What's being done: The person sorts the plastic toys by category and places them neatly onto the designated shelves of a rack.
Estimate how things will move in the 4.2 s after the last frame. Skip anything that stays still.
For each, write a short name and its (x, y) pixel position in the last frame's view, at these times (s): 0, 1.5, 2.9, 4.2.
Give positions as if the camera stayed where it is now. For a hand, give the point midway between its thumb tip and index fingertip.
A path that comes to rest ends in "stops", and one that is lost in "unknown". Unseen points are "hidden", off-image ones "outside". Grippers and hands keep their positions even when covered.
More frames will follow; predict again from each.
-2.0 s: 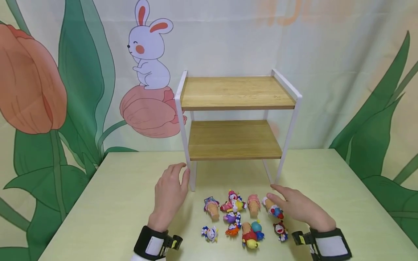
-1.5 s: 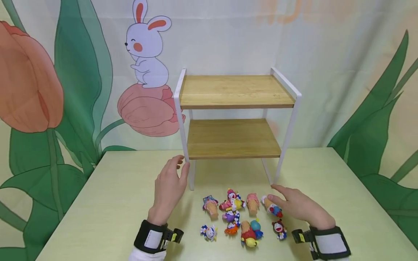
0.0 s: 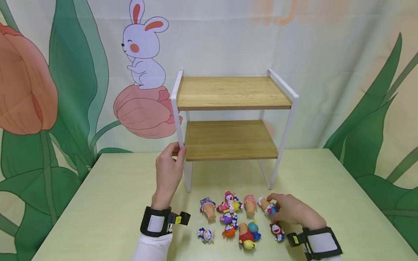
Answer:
ice cream toy with red cherry top: (267, 207) (269, 196) (268, 183) (222, 142)
right hand: (257, 202) (258, 189) (257, 176) (217, 138)

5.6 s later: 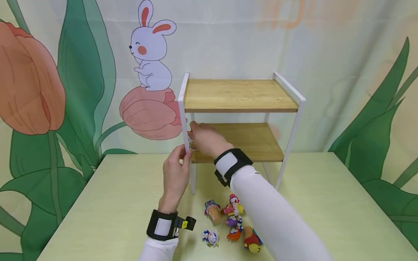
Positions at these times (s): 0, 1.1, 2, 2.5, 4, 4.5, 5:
right hand: (188, 132) (189, 130) (216, 132) (232, 156) (216, 173) (212, 176) (206, 180)

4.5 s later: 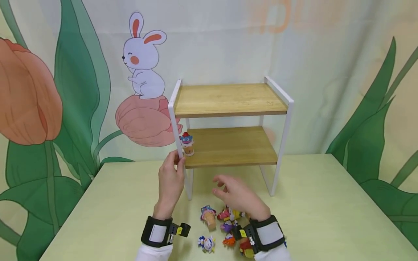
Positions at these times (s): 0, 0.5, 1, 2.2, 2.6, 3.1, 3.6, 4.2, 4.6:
blue-topped ice cream cone toy: (208, 216) (208, 216) (208, 216) (206, 210) (208, 205) (210, 196) (211, 189) (216, 180) (220, 161)
right hand: (207, 180) (201, 184) (197, 193) (197, 202) (198, 194) (199, 186) (200, 179) (205, 170) (210, 153)

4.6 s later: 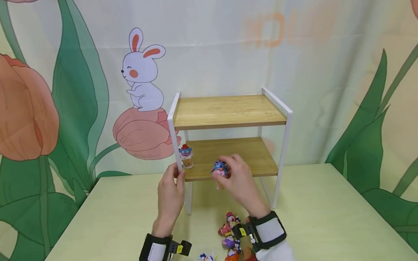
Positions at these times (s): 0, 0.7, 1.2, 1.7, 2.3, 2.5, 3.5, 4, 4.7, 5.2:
blue-topped ice cream cone toy: (220, 172) (208, 154) (205, 154) stops
right hand: (210, 163) (199, 149) (198, 148) (196, 149) (195, 148) (195, 148) (219, 160) (237, 177) (244, 191) (243, 198)

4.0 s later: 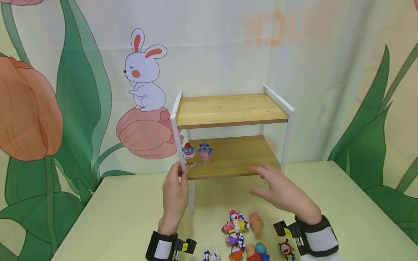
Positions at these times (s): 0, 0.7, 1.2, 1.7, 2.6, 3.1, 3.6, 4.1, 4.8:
pink ice cream cone toy: (256, 224) (256, 224) (256, 224) (256, 224) (254, 225) (261, 226) (263, 216) (262, 207) (257, 199)
right hand: (239, 175) (247, 189) (246, 196) (244, 202) (241, 208) (244, 205) (246, 202) (248, 194) (244, 186)

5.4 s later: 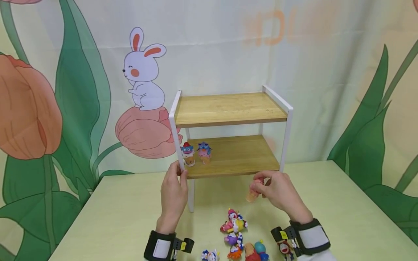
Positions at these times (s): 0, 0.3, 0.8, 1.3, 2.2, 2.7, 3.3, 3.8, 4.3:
pink ice cream cone toy: (255, 191) (252, 186) (244, 179) (236, 161) (221, 151) stops
right hand: (242, 177) (242, 174) (237, 169) (227, 153) (213, 147) (212, 145) (213, 138) (221, 143) (234, 165)

